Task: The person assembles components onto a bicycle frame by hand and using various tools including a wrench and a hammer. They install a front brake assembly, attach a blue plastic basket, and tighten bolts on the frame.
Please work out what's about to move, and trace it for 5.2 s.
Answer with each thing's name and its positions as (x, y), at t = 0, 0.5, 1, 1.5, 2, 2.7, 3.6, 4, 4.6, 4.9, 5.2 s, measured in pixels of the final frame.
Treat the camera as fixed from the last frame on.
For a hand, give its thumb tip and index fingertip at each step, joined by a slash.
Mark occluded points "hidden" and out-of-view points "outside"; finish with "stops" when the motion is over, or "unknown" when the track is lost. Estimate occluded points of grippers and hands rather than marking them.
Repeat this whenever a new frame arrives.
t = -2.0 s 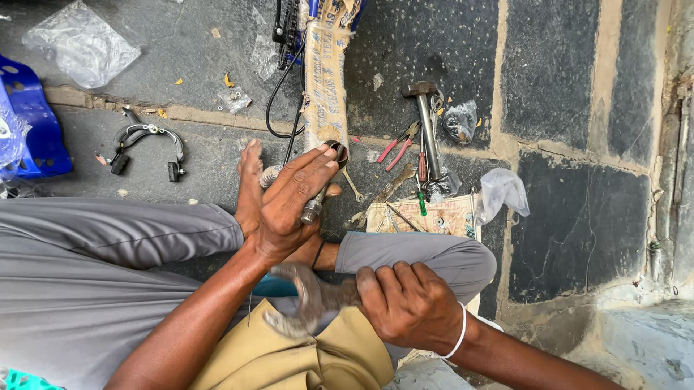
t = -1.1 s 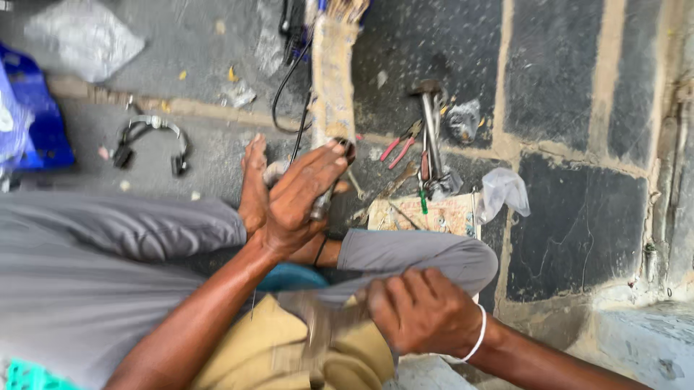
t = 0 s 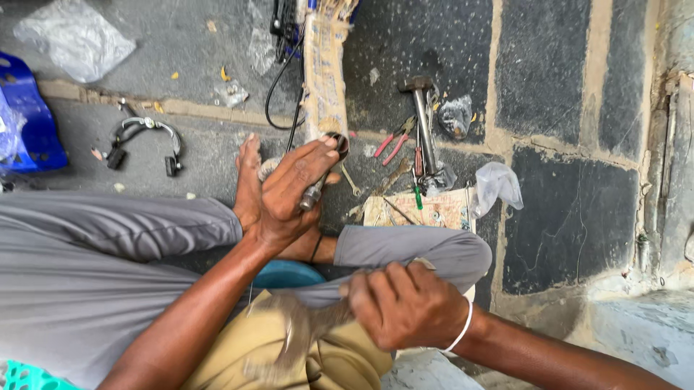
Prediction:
large open-ended wrench: (334, 314) (329, 300) (315, 303) (343, 296) (350, 305) (344, 255) (356, 211) (370, 162) (308, 235) (290, 227) (351, 220)
slim metal socket tool: (312, 193) (308, 190) (301, 191) (317, 197) (315, 198) (310, 200) (311, 207) (373, 161) stops
left hand: (322, 182)/(332, 153) (334, 174)/(334, 154) (334, 174)/(328, 154) (317, 194)/(335, 160) (319, 189)/(335, 155) (333, 183)/(340, 159) (347, 219)/(339, 195) (307, 197)/(295, 170) (307, 157)/(302, 143) (305, 168)/(301, 153) (315, 166)/(306, 146)
right hand: (353, 277)/(375, 268) (367, 255)/(379, 249) (353, 282)/(363, 268) (359, 263)/(382, 258) (372, 267)/(385, 259) (368, 262)/(376, 246) (342, 218)/(339, 206) (361, 153)/(363, 158) (317, 214)/(299, 212) (302, 201)/(286, 200) (347, 205)/(330, 217)

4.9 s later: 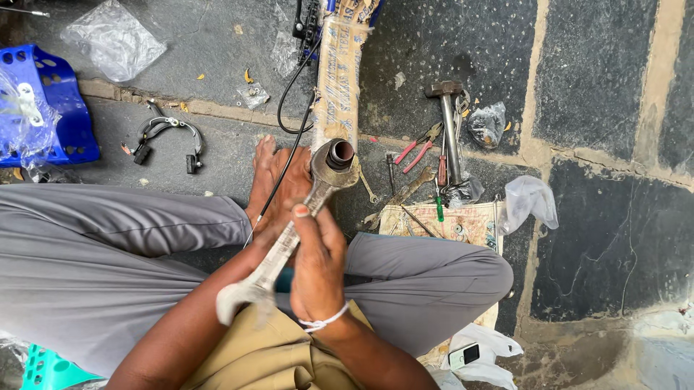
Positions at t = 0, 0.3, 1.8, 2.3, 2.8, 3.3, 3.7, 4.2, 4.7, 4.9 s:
large open-ended wrench: (291, 235) (353, 232) (283, 226) (359, 206) (380, 217) (256, 230) (422, 205) (362, 179) (366, 180) (365, 203)
left hand: (320, 175)/(317, 160) (329, 174)/(322, 153) (306, 170)/(300, 151) (326, 177)/(323, 158) (328, 186)/(309, 159) (316, 191)/(300, 158) (324, 183)/(308, 156) (346, 176)/(313, 116) (335, 177)/(340, 119) (354, 168)/(329, 111)
right hand: (303, 211)/(290, 208) (349, 217)/(334, 228) (288, 205)/(282, 183) (355, 214)/(354, 226) (382, 214)/(369, 217) (280, 206)/(262, 199) (413, 206)/(419, 221) (356, 180)/(365, 180) (360, 187)/(368, 188) (373, 156)/(389, 149)

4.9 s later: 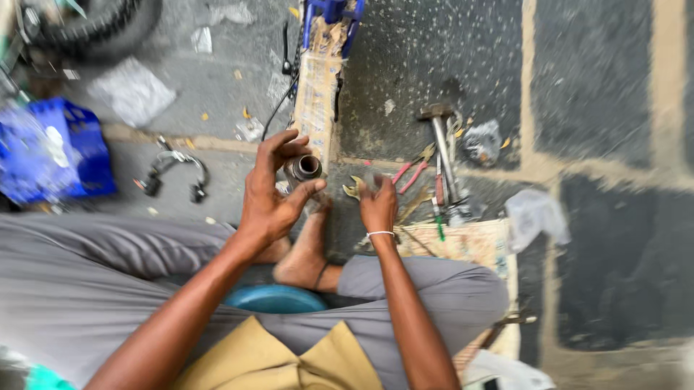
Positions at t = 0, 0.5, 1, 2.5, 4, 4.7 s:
black headset locknut: (307, 167) (298, 171) (306, 174) (336, 187) hidden (292, 160)
left hand: (323, 183)/(294, 133) (313, 187)/(285, 128) (323, 188)/(289, 130) (322, 195)/(305, 159) (350, 165)/(321, 165) (311, 167)/(302, 148)
right hand: (361, 181)/(377, 174) (297, 179)/(311, 162) (310, 183)/(315, 161) (343, 199)/(355, 177) (323, 229)/(327, 220) (306, 143)/(307, 132)

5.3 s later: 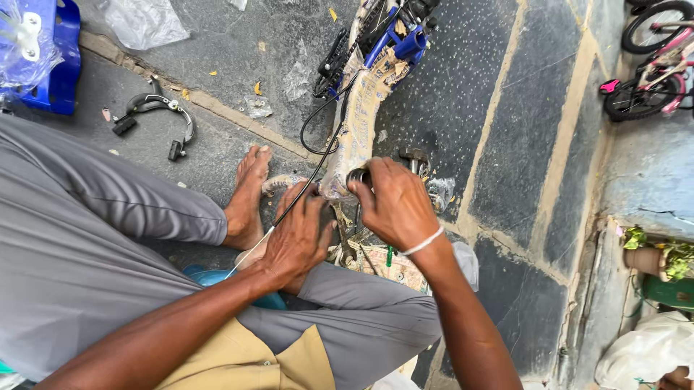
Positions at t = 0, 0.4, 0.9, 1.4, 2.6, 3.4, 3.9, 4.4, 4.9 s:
left hand: (329, 226)/(318, 198) (329, 205)/(318, 176) (328, 208)/(319, 180) (370, 191)/(380, 171) (412, 207)/(377, 168) (402, 210)/(379, 167) (396, 207)/(373, 159) (388, 203)/(380, 161) (402, 204)/(380, 162)
right hand: (350, 180)/(372, 175) (351, 172)/(376, 185) (354, 190)/(371, 180) (370, 184)/(402, 185) (330, 218)/(334, 217) (325, 220)/(330, 220) stops

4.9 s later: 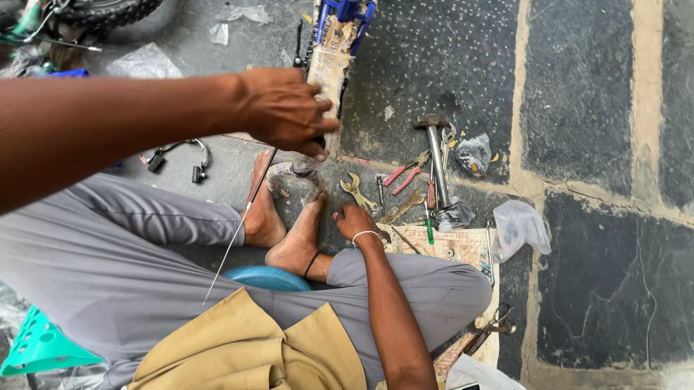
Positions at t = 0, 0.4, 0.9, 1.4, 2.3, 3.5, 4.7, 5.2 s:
left hand: (332, 156)/(310, 128) (331, 153)/(283, 141) (333, 145)/(287, 137) (329, 149)/(292, 134) (318, 157)/(319, 129) (320, 160)/(324, 134) (333, 151)/(299, 139) (338, 150)/(305, 138)
right hand: (335, 216)/(341, 215) (334, 214)/(340, 213) (333, 212)/(340, 211) (335, 209)/(340, 204) (297, 180)/(309, 176) (295, 181)/(306, 178) (298, 180)/(307, 177) (303, 176)/(314, 177)

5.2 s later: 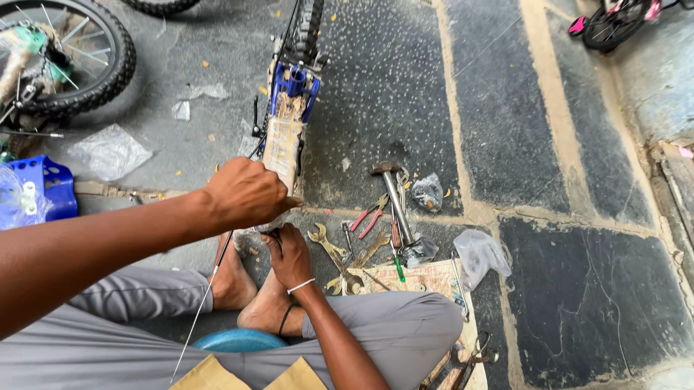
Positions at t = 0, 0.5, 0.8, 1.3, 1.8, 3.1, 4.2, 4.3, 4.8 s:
black headset locknut: hidden hidden (277, 202) (277, 204) (288, 206) (260, 208) (348, 248) (355, 254) (425, 269)
blue plastic basket: (33, 193) (33, 193) (33, 193) (33, 193) (33, 193) (2, 217) (67, 206) (61, 194) (170, 340)
left hand: (293, 210)/(260, 202) (301, 211)/(280, 190) (281, 217)/(263, 235) (207, 215)/(212, 235) (222, 216)/(227, 230) (83, 239)/(51, 234) (43, 192)/(40, 197) (26, 177)/(23, 184) (195, 264)/(213, 256)
right hand: (263, 237)/(274, 236) (268, 237)/(277, 234) (318, 205)/(317, 188) (274, 208)/(283, 197) (289, 215)/(291, 201) (262, 210)/(252, 192) (337, 243)/(342, 236) (348, 242)/(348, 237) (434, 281)/(418, 265)

